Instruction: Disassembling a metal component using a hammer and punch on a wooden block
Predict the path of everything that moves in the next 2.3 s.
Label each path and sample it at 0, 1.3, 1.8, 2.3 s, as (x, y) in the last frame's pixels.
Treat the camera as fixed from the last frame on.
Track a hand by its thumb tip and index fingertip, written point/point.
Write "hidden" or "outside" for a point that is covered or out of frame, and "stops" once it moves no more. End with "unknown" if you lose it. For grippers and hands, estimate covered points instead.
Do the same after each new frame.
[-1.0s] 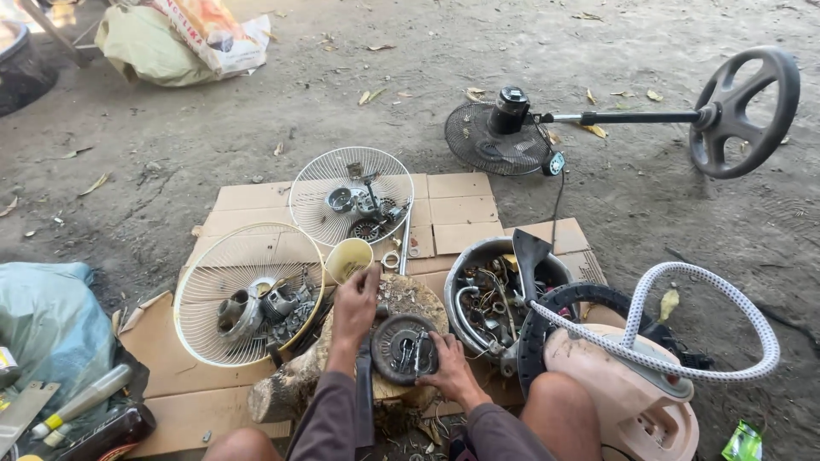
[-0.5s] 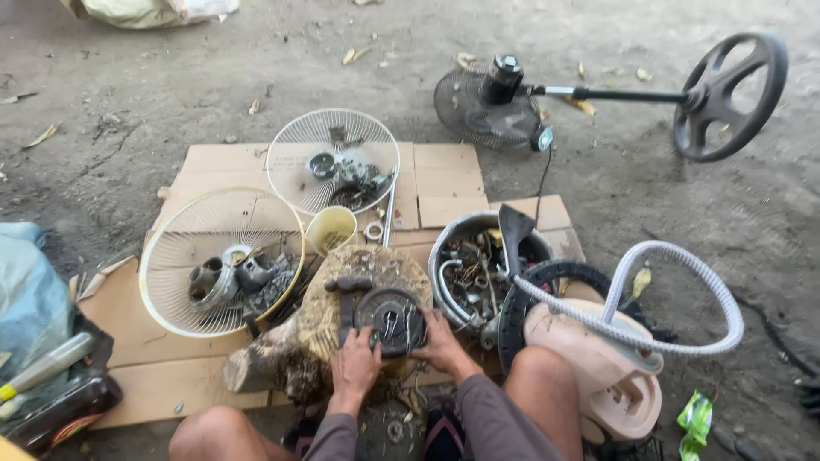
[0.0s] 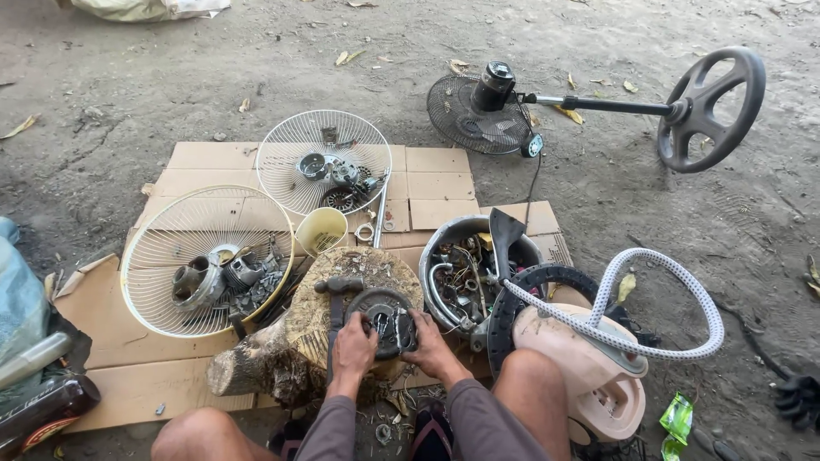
small dark metal component: (389, 329) (392, 326) (307, 278) (223, 232)
left hand: (372, 332)/(368, 324) (379, 323)/(379, 323) (319, 272)/(322, 281) (310, 307)/(304, 302)
right hand: (402, 360)/(409, 309) (388, 352)/(401, 302) (383, 347)/(393, 300) (413, 366)/(412, 326)

